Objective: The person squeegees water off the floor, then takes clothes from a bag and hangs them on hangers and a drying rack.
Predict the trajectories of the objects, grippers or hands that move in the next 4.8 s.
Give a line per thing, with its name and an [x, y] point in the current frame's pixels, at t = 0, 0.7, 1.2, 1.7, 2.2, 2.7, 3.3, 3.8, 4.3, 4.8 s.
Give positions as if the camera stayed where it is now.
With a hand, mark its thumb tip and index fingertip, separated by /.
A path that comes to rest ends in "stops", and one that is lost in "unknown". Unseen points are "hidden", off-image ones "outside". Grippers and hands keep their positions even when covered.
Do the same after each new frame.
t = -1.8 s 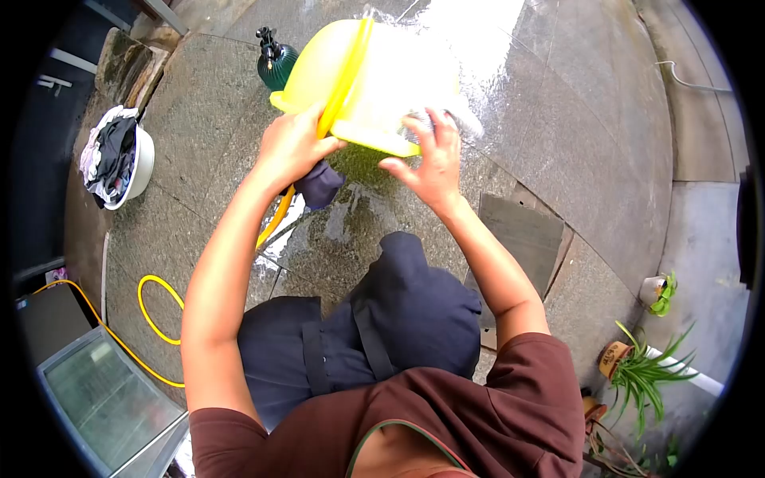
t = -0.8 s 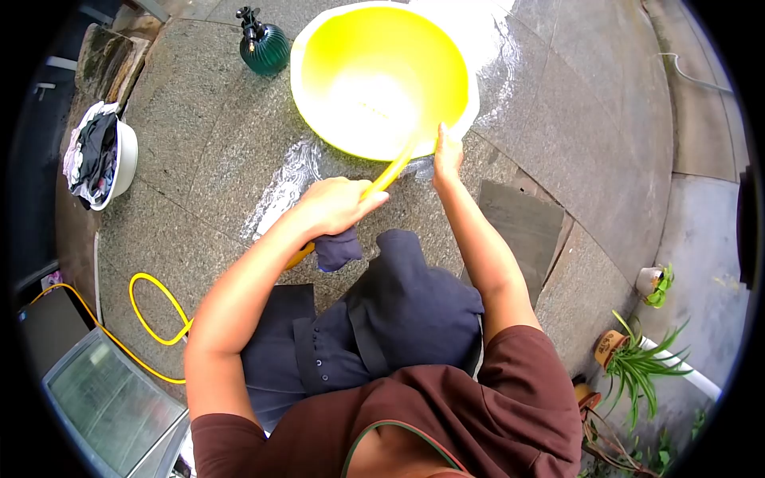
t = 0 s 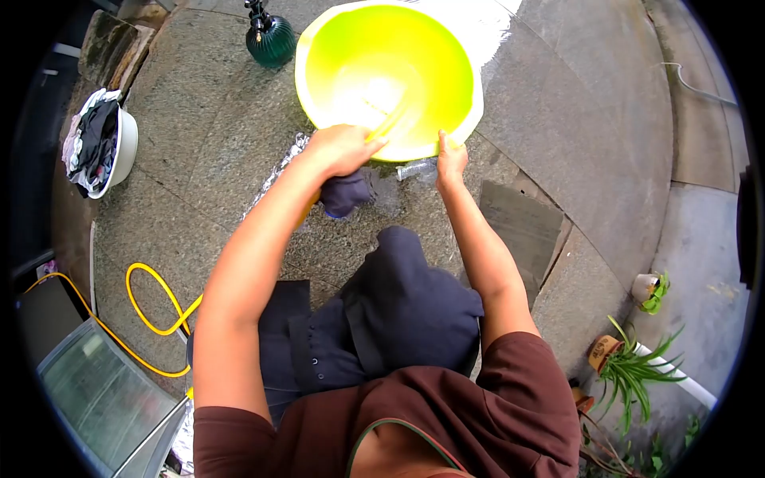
lime green plastic basin: [388, 80] [390, 76] [403, 95] [383, 99] stops
yellow garden hose: [195, 305] [271, 226] [178, 305] [168, 320] [173, 300] [156, 315] [81, 417] hidden hidden hidden
dark navy cloth: [345, 194] [306, 213] [306, 215] [295, 223] [294, 221] [261, 306] [158, 460] hidden hidden hidden
silvery scrubbing cloth: [417, 171] [500, 86] [498, 105] [497, 119] [339, 102] [339, 102] [339, 102] [339, 102] [339, 102] hidden
left hand: [385, 143]/[364, 147] [352, 164]/[336, 162] [340, 162]/[327, 161] [325, 167]/[315, 168] [314, 158]/[307, 167] [258, 262]/[259, 254] [143, 437]/[162, 435] unknown
right hand: [440, 131]/[445, 134] [461, 118]/[488, 112] [502, 114]/[500, 112] [509, 103]/[513, 115] [336, 117]/[328, 125] [235, 186]/[240, 197] unknown

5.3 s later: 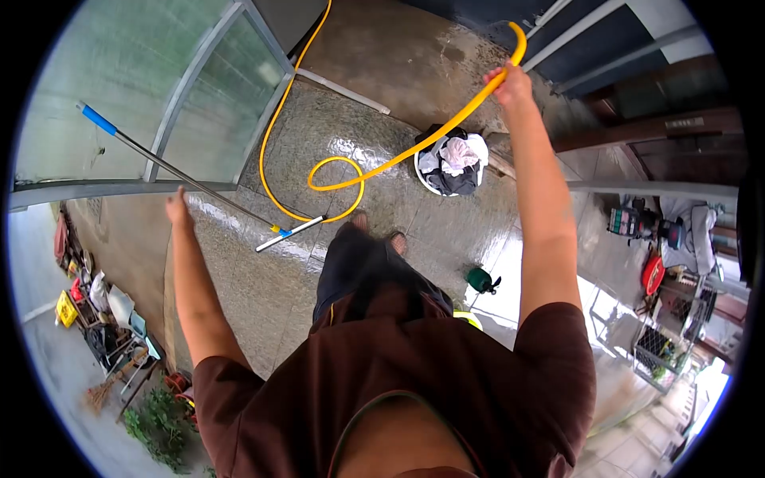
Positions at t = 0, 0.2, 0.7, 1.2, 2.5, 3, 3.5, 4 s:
yellow garden hose: [365, 177] [360, 153] [345, 131] [339, 103] [404, 19] outside outside outside
floor squeegee with blue grip: [177, 173] [177, 173] [169, 184] [170, 161] outside [417, 8] [417, 20] [425, 19]
left hand: [181, 184]/[171, 194] [153, 177]/[139, 195] [146, 142]/[146, 149] [159, 104]/[166, 111] outside outside outside outside
right hand: [507, 61]/[504, 63] [509, 36]/[506, 38] [468, 13]/[464, 14] outside outside outside outside outside

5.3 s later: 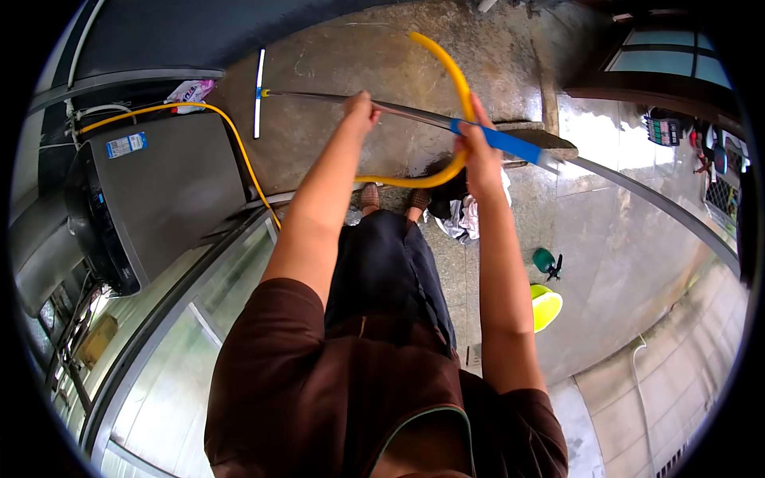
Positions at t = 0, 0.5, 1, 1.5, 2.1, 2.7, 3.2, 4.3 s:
yellow garden hose: [406, 183] [489, 233] [478, 180] [395, 169] [427, 222] [374, 218] [391, 192] [406, 194]
floor squeegee with blue grip: [394, 109] [488, 136] [475, 156] [443, 167] [372, 160] [287, 243] [346, 163] [391, 175]
left hand: [365, 91]/[371, 100] [501, 127]/[488, 134] [470, 132]/[469, 148] [437, 142]/[434, 145] [370, 129]/[363, 134] [287, 299]/[276, 280] [340, 218]/[333, 195] [371, 230]/[374, 202]
right hand: [464, 127]/[471, 101] [589, 222]/[603, 199] [539, 143]/[550, 121] [486, 156]/[487, 126] [468, 161]/[472, 126] [448, 140]/[449, 105] [481, 134]/[486, 107] [519, 160]/[526, 138]

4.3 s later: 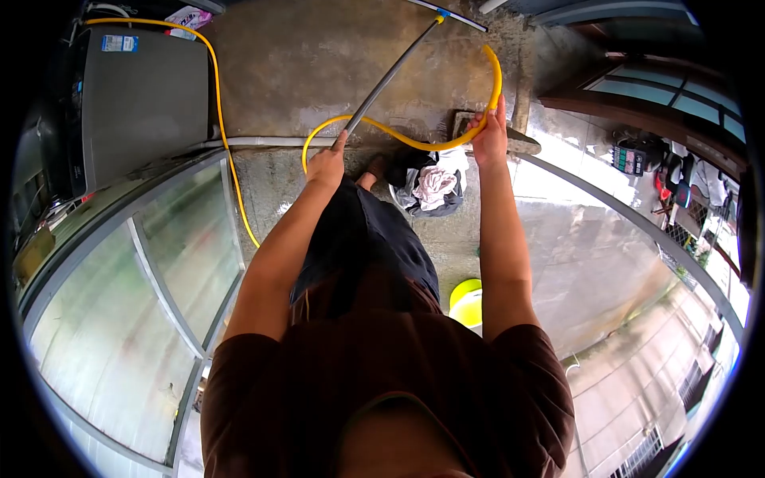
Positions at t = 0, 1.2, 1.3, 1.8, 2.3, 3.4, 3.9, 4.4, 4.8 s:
yellow garden hose: [377, 124] [261, 188] [255, 214] [260, 259] [257, 224] [279, 176] [289, 192] [269, 247] [245, 305]
floor squeegee with blue grip: [365, 108] [236, 196] [251, 229] [287, 287] [295, 244] [304, 149] [336, 236] [291, 278] [280, 281]
left hand: [333, 158]/[342, 131] [253, 247]/[244, 227] [269, 282]/[259, 264] [312, 343]/[300, 332] [316, 287]/[301, 273] [323, 166]/[301, 154] [326, 316]/[323, 292] [311, 352]/[301, 331] [301, 326]/[287, 311]
right hand: [490, 111]/[499, 96] [301, 125]/[297, 101] [296, 153]/[289, 128] [284, 217]/[275, 194] [303, 161]/[295, 136] [377, 119]/[374, 92] [400, 141]/[397, 117] [311, 172]/[300, 146] [120, 233]/[104, 204]

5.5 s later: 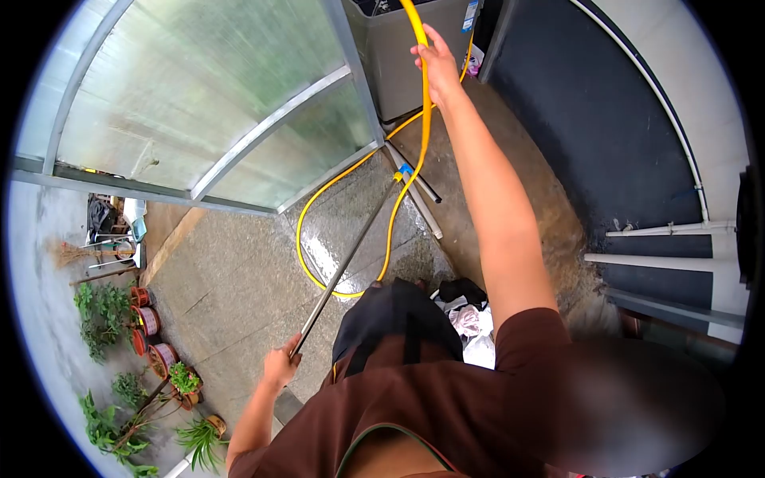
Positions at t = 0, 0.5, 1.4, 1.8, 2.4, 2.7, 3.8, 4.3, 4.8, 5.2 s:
yellow garden hose: [392, 219] [375, 205] [361, 233] [357, 253] [374, 316] [362, 359] [228, 384] [213, 349] [193, 341] [185, 345]
floor squeegee with blue grip: [338, 274] [324, 310] [267, 320] [261, 334] [263, 374] [239, 387] [164, 363] [171, 337] [208, 361] [199, 392]
metal-framed green panel door: [209, 96] [209, 96] [209, 96] [209, 96] [209, 96] [209, 96] [209, 96] [209, 96] [243, 142] [234, 116]
left hand: [299, 357]/[297, 335] [304, 389]/[297, 371] [243, 366]/[243, 350] [237, 377]/[236, 364] [244, 414]/[242, 402] [218, 419]/[216, 407] [156, 359]/[157, 359] [155, 350]/[154, 349] [111, 202]/[118, 179] [110, 202]/[118, 184]
right hand: [418, 48]/[422, 28] [468, 72]/[470, 60] [467, 300]/[479, 290] [476, 332]/[486, 327] [491, 366]/[505, 362] [414, 362]/[433, 350] [189, 351]/[181, 339] [176, 316]/[183, 311] [201, 351]/[207, 358] [196, 384]/[200, 391]

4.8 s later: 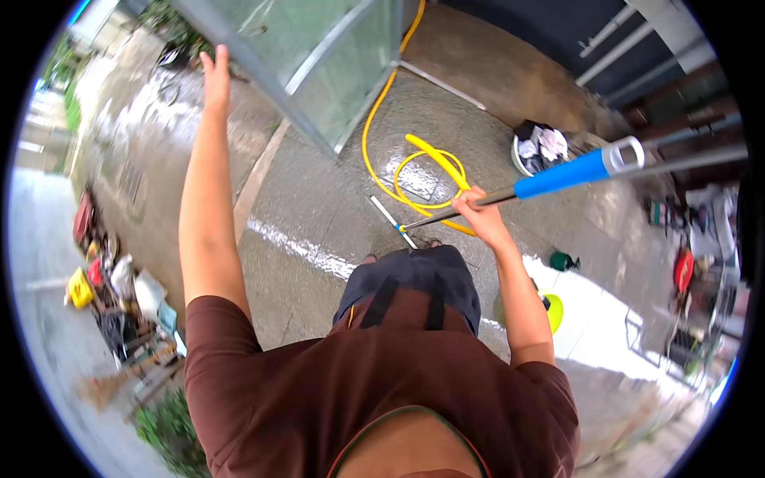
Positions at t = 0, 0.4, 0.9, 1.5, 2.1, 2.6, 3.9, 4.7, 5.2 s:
yellow garden hose: [424, 213] [426, 217] [433, 220] [437, 223] [431, 192] [404, 137] [398, 211] [402, 205] [402, 205]
floor squeegee with blue grip: [472, 206] [498, 259] [541, 287] [536, 231] [455, 104] [317, 30] [386, 68] [453, 119] [518, 176]
metal-framed green panel door: [311, 60] [293, 39] [428, 41] [420, 3] stops
left hand: [224, 46]/[206, 56] [230, 37]/[220, 44] [525, 78]/[480, 41] [495, 219]/[495, 190] [460, 111]/[453, 104] [320, 21]/[319, 17] [406, 54]/[400, 64] [471, 141]/[471, 131] [512, 182]/[513, 173]
right hand: [454, 201]/[463, 211] [487, 250]/[495, 261] [525, 282]/[528, 287] [520, 228]/[524, 237] [470, 107]/[481, 87] [489, 34]/[484, 18] [505, 299]/[511, 293] [479, 273]/[484, 270] [608, 155]/[633, 156]

